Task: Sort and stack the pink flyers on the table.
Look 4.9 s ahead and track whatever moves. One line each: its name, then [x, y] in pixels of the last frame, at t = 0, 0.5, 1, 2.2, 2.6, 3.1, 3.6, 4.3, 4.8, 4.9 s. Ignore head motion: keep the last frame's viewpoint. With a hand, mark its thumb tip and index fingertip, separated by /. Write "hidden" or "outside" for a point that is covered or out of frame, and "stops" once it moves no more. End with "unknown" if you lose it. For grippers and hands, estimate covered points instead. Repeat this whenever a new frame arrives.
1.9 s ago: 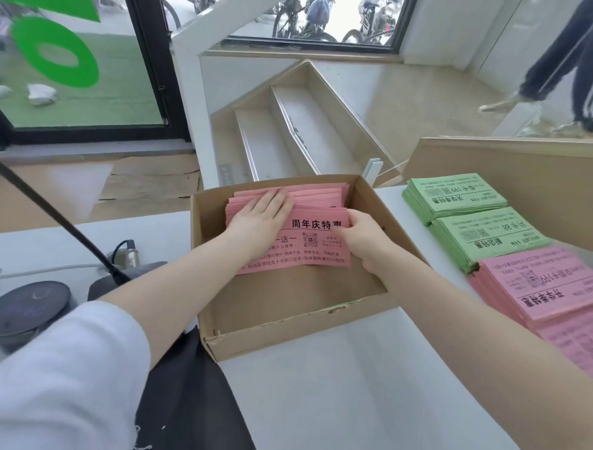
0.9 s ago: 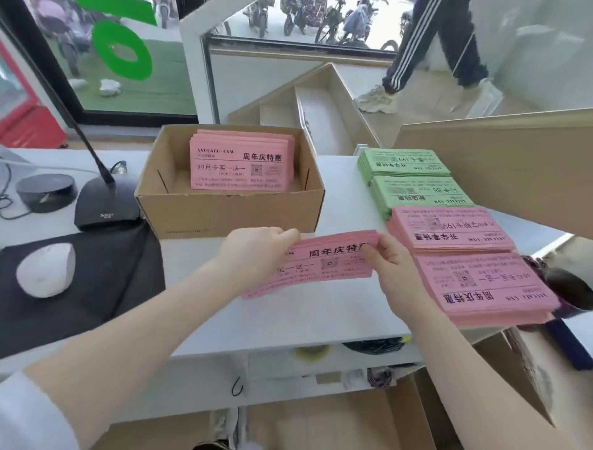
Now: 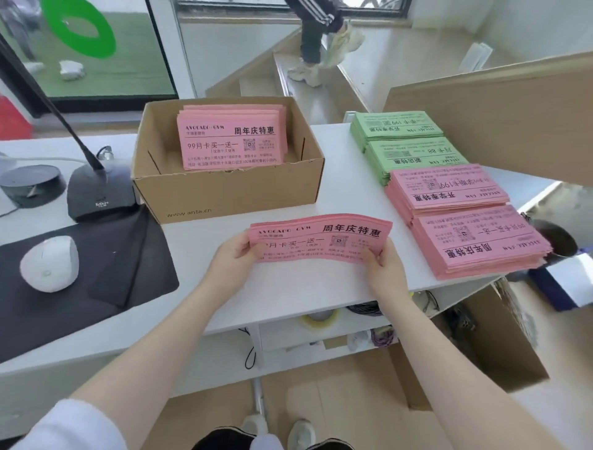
pink anniversary flyer bundle: [320, 239] [345, 264] [390, 284] [478, 235] [478, 236] [472, 235] [478, 235] stops
left hand: [262, 247]/[276, 233] [305, 222]/[345, 244] [406, 219]/[413, 216] [434, 222]/[408, 205] [438, 237]/[432, 215] [437, 234]/[422, 210] [386, 180]/[394, 163] [205, 140]/[228, 104] [217, 131]/[231, 100] [217, 133]/[231, 99]
right hand: [364, 248]/[362, 235] [409, 237]/[401, 218] [418, 223]/[426, 204] [512, 235]/[515, 207] [514, 257]/[516, 206] [508, 226]/[503, 214] [406, 170]/[397, 164] [265, 131]/[266, 131] [256, 142]/[254, 133] [255, 140]/[251, 130]

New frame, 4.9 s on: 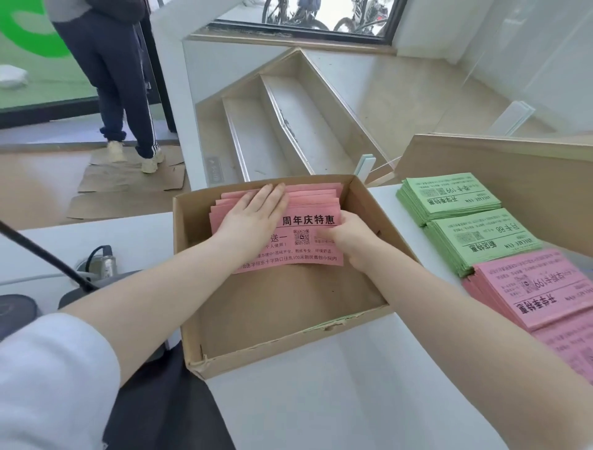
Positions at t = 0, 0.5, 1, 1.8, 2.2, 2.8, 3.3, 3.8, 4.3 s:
pink anniversary flyer bundle: [281, 236] [341, 257] [426, 418] [429, 404] [432, 387] [543, 417] [539, 305] [528, 284] [517, 283]
left hand: [265, 225]/[286, 183] [370, 246]/[385, 197] [409, 445]/[430, 411] [390, 449]/[406, 434] [381, 420]/[400, 404] [539, 376]/[535, 365] [520, 309]/[517, 291] [513, 266]/[501, 251] [505, 292]/[465, 264]
right hand: [316, 233]/[309, 219] [407, 234]/[403, 217] [490, 403]/[497, 385] [485, 409]/[490, 391] [491, 408]/[484, 382] [588, 366]/[582, 358] outside outside/[588, 271] [575, 281]/[566, 283]

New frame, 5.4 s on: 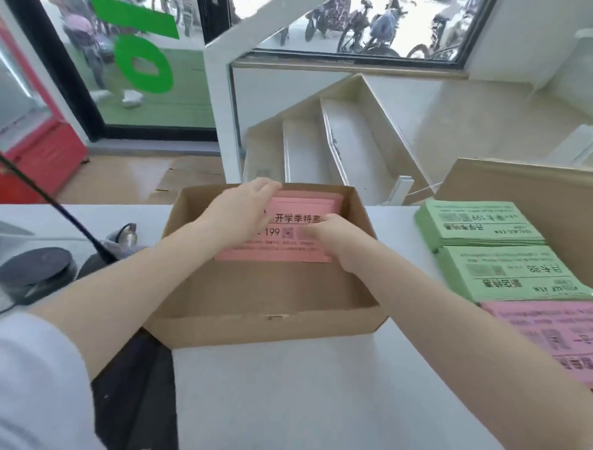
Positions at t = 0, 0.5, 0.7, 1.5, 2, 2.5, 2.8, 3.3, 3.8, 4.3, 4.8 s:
pink back-to-school flyer bundle: [278, 230] [286, 233] [286, 235] [370, 315] [340, 384] [357, 379] [383, 377] [475, 410] outside [574, 402] [564, 403]
left hand: [272, 211]/[280, 180] [247, 232]/[274, 186] [251, 224]/[275, 183] [361, 350]/[384, 317] [294, 435]/[306, 432] [311, 422]/[328, 414] [354, 401]/[378, 393] [497, 392]/[491, 380] [558, 429]/[558, 417] [578, 410]/[543, 376] [565, 436]/[542, 391]
right hand: [300, 231]/[301, 230] [328, 233]/[325, 219] [310, 235]/[317, 218] [442, 331]/[432, 299] [430, 425]/[429, 422] [440, 428]/[421, 411] [474, 421]/[488, 380] outside/[592, 400] outside outside outside

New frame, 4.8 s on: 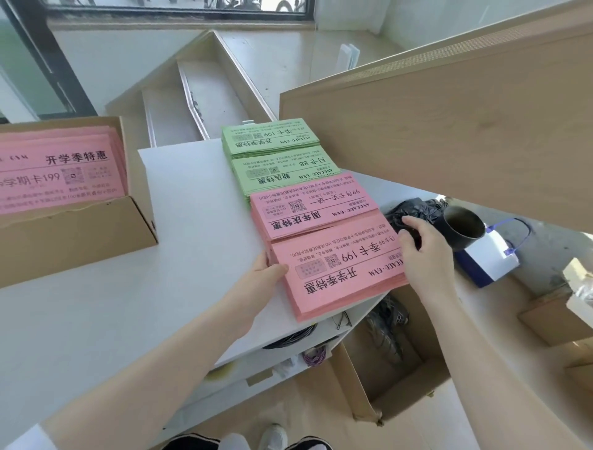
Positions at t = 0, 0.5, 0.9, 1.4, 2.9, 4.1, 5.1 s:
pink back-to-school flyer bundle: [51, 174] [51, 174] [51, 174] [56, 174] [93, 325] [129, 296] [287, 213]
left hand: [285, 266]/[283, 244] [64, 184]/[83, 179] [14, 166]/[22, 119] [23, 175]/[24, 122] [14, 321]/outside [42, 301]/[52, 276] [231, 240]/[238, 233]
right hand: [403, 230]/[400, 216] [151, 184]/[121, 183] [59, 162]/[56, 162] [109, 171]/[112, 165] [158, 308]/[149, 280] [183, 299]/[174, 284] [322, 193]/[324, 185]

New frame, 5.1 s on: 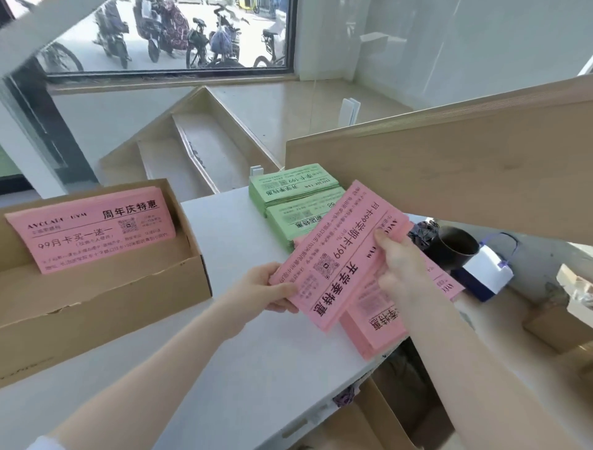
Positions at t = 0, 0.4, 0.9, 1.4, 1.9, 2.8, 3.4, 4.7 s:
pink back-to-school flyer bundle: [382, 314] [382, 314] [382, 314] [382, 314] [397, 295] [400, 306] stops
pink back-to-school flyer bundle: [340, 255] [359, 230] [355, 240] stops
pink anniversary flyer bundle: [95, 229] [95, 229] [95, 229] [95, 229] [95, 229] [95, 229] [112, 230] [339, 235]
left hand: [296, 287]/[300, 279] [313, 228]/[305, 219] [312, 240]/[288, 230] [324, 247]/[297, 243] [351, 297]/[326, 272] [140, 245]/[155, 230] [65, 228]/[68, 181] [319, 233]/[315, 224]
right hand: [371, 234]/[370, 226] [399, 225]/[403, 213] [400, 229]/[397, 220] [403, 232]/[400, 223] [428, 268]/[418, 260] [181, 227]/[168, 229] [147, 219]/[175, 211] [367, 279]/[363, 249]

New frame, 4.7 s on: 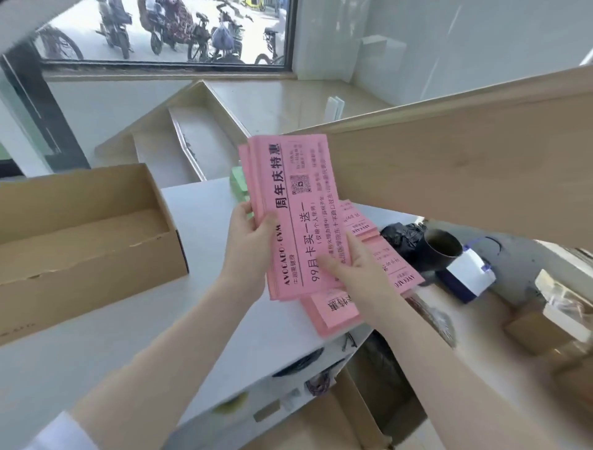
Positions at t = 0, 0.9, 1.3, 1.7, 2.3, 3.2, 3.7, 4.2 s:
pink anniversary flyer bundle: [296, 216] [214, 318] [217, 310] [306, 286] [349, 277] [348, 295] [361, 313] [284, 315]
thick stack of pink flyers: [341, 313] [341, 313] [341, 313] [341, 313] [341, 313] [371, 304] [380, 322] [290, 301]
left hand: [275, 212]/[272, 205] [148, 341]/[151, 322] [148, 335]/[161, 313] [249, 296]/[253, 280] [323, 286]/[303, 269] [319, 315]/[301, 304] [314, 343]/[318, 344] [259, 347]/[235, 298]
right hand: [317, 257]/[316, 229] [255, 323]/[247, 303] [258, 314]/[247, 298] [363, 257]/[360, 249] [396, 250]/[393, 248] [394, 276]/[400, 271] [409, 314]/[393, 306] [332, 310]/[323, 267]

